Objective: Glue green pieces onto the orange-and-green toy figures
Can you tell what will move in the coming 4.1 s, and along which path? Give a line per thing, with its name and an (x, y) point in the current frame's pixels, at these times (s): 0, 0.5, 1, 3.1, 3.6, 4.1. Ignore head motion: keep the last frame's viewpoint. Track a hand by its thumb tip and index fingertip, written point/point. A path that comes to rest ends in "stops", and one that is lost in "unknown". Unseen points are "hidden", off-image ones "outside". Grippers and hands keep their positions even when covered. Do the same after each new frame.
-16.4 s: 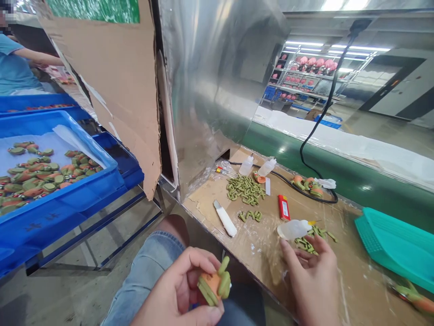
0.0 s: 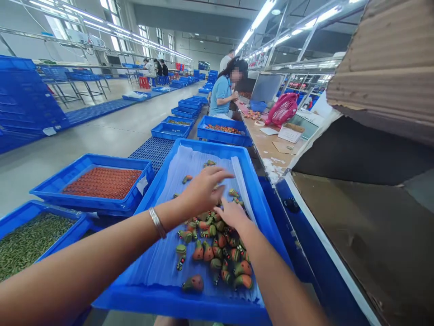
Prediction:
handful of orange-and-green toy figures: hidden hidden hidden (216, 272) (256, 233) (362, 198)
left hand: (221, 189)/(233, 180) (197, 231)/(197, 229) (209, 223)/(210, 227) (219, 236)/(224, 257) (259, 203)/(262, 210) (286, 194)/(283, 193)
right hand: (215, 208)/(219, 201) (212, 235)/(217, 224) (201, 216)/(200, 222) unknown

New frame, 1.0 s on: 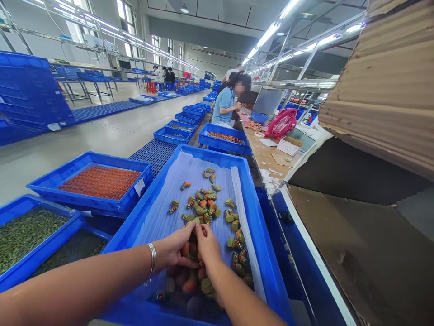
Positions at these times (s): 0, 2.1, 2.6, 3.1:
handful of orange-and-green toy figures: hidden (207, 282) (249, 244) (355, 216)
left hand: (203, 230)/(205, 235) (213, 245)/(216, 266) (254, 214)/(257, 220) (281, 206)/(279, 206)

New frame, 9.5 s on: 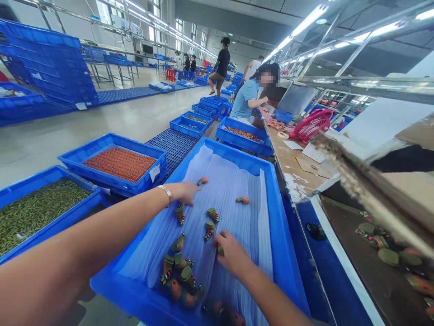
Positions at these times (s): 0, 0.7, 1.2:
small bunch of orange-and-green toy figures: (220, 246) (253, 226) hidden
orange-and-green toy figure: (203, 181) (206, 183) (211, 190)
right hand: (215, 252)/(213, 243) (247, 226)/(243, 212) (255, 204)/(255, 200)

